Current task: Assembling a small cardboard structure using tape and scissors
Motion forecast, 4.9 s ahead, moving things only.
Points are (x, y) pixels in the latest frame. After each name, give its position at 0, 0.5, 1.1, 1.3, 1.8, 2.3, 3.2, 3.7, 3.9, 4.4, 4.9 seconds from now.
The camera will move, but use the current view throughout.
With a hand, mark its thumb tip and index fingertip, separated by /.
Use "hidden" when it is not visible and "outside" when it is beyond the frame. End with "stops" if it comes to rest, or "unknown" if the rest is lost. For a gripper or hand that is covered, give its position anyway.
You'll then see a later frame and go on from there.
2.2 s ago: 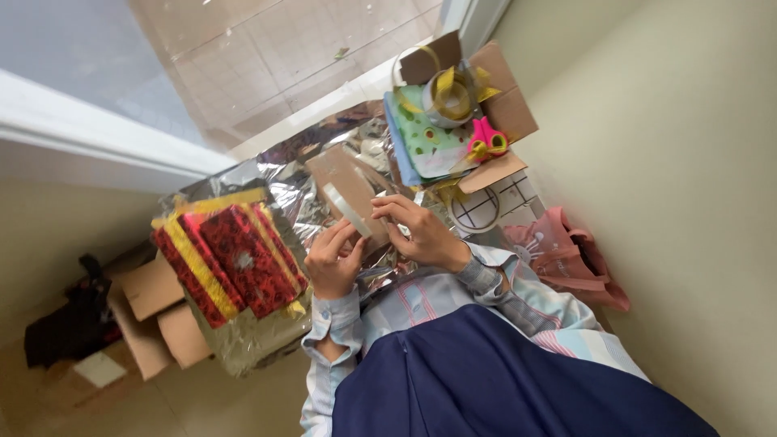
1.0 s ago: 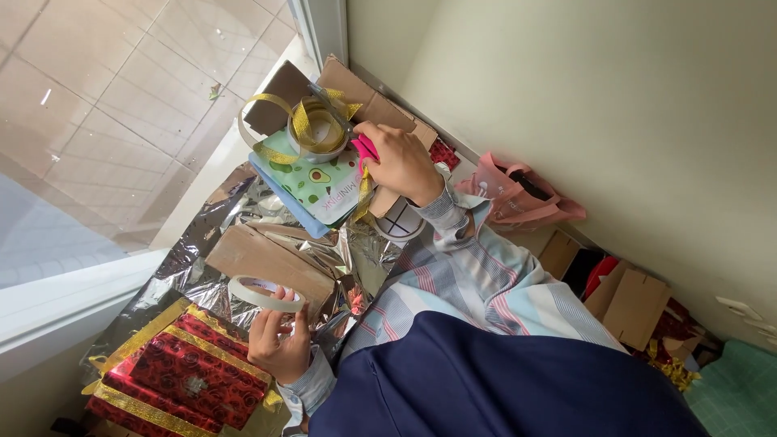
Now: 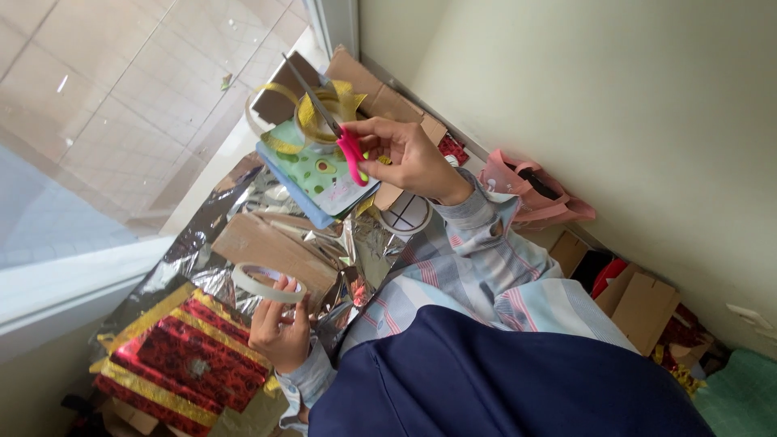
white tape roll: (268, 282) (270, 275) (274, 258) (274, 257) (277, 260) (271, 269) (269, 271) (269, 260) (251, 250) (330, 154) (337, 145)
pink-handled scissors: (339, 132) (355, 253) (372, 263) (365, 264) (351, 258) (341, 256) (341, 252) (337, 250) (345, 251) (384, 145) (371, 148)
left hand: (302, 288)/(296, 284) (300, 298)/(295, 288) (303, 291)/(300, 285) (301, 290)/(299, 285) (299, 293)/(298, 287) (298, 298)/(296, 291) (298, 298)/(296, 285) (293, 294)/(292, 288) (281, 289)/(281, 278) (338, 197)/(341, 185) (354, 181)/(353, 165)
right hand: (354, 167)/(339, 129) (390, 243)/(362, 245) (412, 275)/(387, 245) (402, 261)/(383, 250) (381, 242)/(359, 243) (363, 237)/(363, 238) (370, 244)/(350, 242) (364, 245)/(349, 243) (378, 238)/(349, 245) (388, 165)/(373, 137) (377, 165)/(365, 135)

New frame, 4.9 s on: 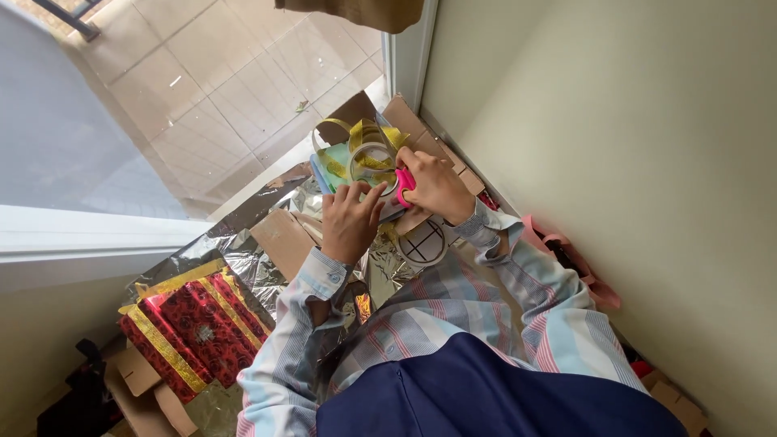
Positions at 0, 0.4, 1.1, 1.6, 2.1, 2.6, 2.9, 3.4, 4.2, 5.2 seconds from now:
left hand: (380, 201)/(382, 186) (390, 211)/(384, 183) (309, 280)/(302, 265) (323, 302)/(306, 282) (324, 300)/(311, 289) (322, 303)/(304, 301) (324, 306)/(312, 305) (333, 316)/(315, 301) (333, 318)/(313, 300) (338, 313)/(315, 294)
right hand: (404, 193)/(399, 165) (402, 199)/(397, 172) (337, 296)/(327, 284) (323, 288)/(317, 282) (322, 281)/(316, 281) (327, 286)/(324, 283) (326, 294)/(323, 294) (333, 296)/(320, 290) stops

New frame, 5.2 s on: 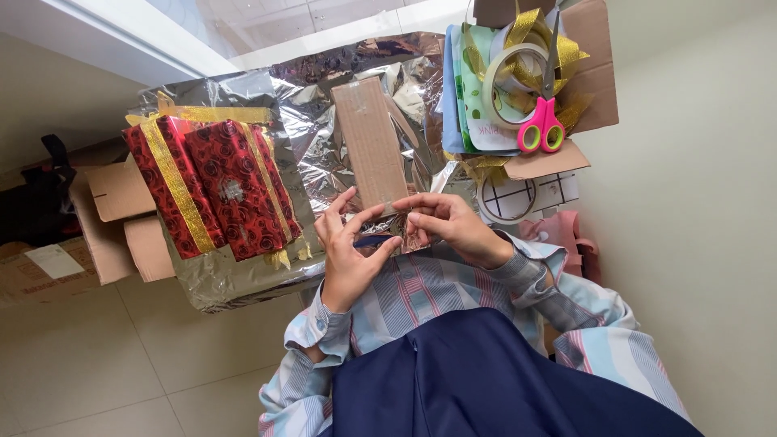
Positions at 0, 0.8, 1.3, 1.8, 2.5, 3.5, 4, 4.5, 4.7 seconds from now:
left hand: (403, 239)/(383, 206) (402, 233)/(383, 208) (403, 235)/(384, 208) (386, 224)/(369, 203) (381, 216)/(381, 194) (386, 217)/(384, 194) stops
right hand: (409, 218)/(394, 202) (404, 209)/(396, 200) (398, 193)/(384, 198) (390, 193)/(385, 197) (393, 212)/(391, 214) (406, 227)/(398, 232) (405, 237)/(396, 239) (394, 205)/(389, 209) (394, 198)/(391, 204)

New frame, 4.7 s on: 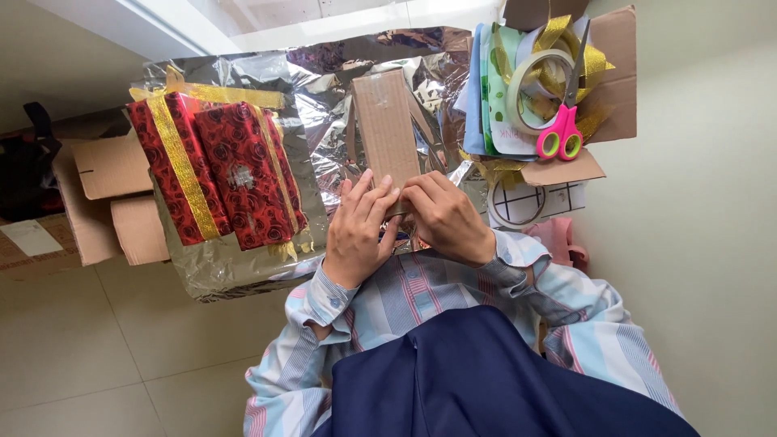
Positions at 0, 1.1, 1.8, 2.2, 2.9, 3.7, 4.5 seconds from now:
small folded cardboard structure: (387, 140) (386, 140) (385, 138) (386, 142) (391, 151) (387, 141) (395, 161)
left hand: (400, 215)/(399, 190) (400, 209)/(389, 178) (391, 187)/(389, 177) (394, 217)/(389, 189) (408, 227)/(398, 209) (402, 220)/(390, 188) (412, 227)/(382, 189)
right hand: (410, 195)/(406, 201) (409, 189)/(402, 169) (400, 185)/(397, 158) (410, 211)/(405, 189) (424, 226)/(415, 212) (410, 211)/(407, 185) (414, 229)/(424, 181)

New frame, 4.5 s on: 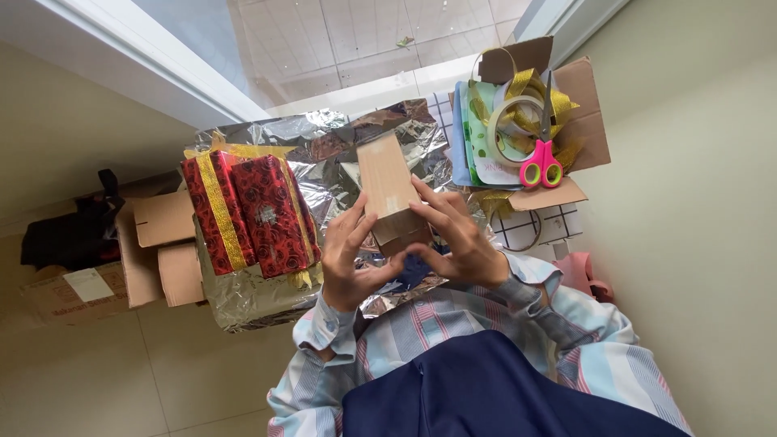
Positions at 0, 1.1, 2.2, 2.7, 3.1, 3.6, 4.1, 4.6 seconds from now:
white tape roll: (518, 131) (518, 131) (518, 131) (518, 131) (523, 129) (535, 131) (565, 160) (565, 175)
small folded cardboard structure: (392, 194) (395, 217) stops
left hand: (406, 248)/(376, 213) (398, 241)/(386, 215) (401, 243)/(393, 213) (543, 249)/(527, 194) (508, 182)/(491, 133) (522, 161)/(503, 113) (567, 196)/(541, 127) (551, 202)/(521, 137)
right hand: (407, 248)/(410, 204) (403, 243)/(391, 213) (406, 253)/(392, 216) (506, 196)/(507, 161) (497, 166)/(502, 142) (529, 160)/(525, 149) (566, 204)/(557, 186) (577, 204)/(565, 170)

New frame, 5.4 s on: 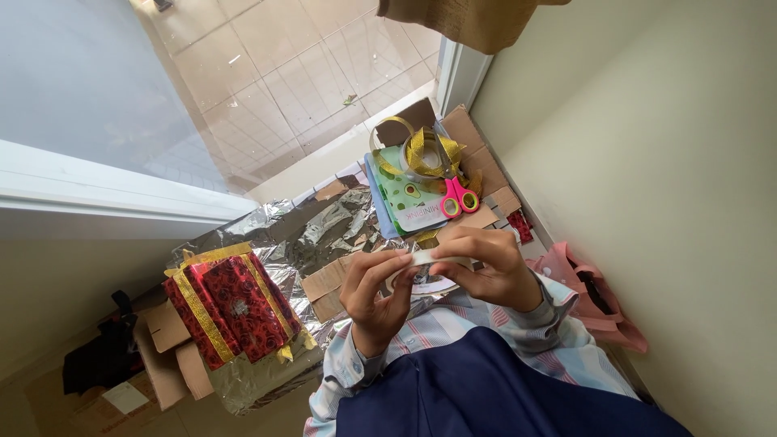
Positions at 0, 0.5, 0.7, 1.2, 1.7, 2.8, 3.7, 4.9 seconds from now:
white tape roll: (431, 259) (423, 289) (421, 293) (415, 297) (409, 293) (406, 296) (418, 301) (410, 313)
left hand: (415, 266)/(410, 258) (415, 290)/(418, 296) (414, 292)/(418, 299) (406, 296)/(409, 303) (402, 294)/(405, 298) (399, 295)/(402, 300) (401, 307)/(404, 313) (400, 329)/(397, 324)
right hand: (427, 265)/(425, 256) (433, 295)/(423, 295) (433, 300)/(423, 299) (424, 305)/(421, 304) (418, 300)/(409, 303) (410, 304)/(412, 302) (408, 313)/(413, 302) (418, 326)/(411, 308)

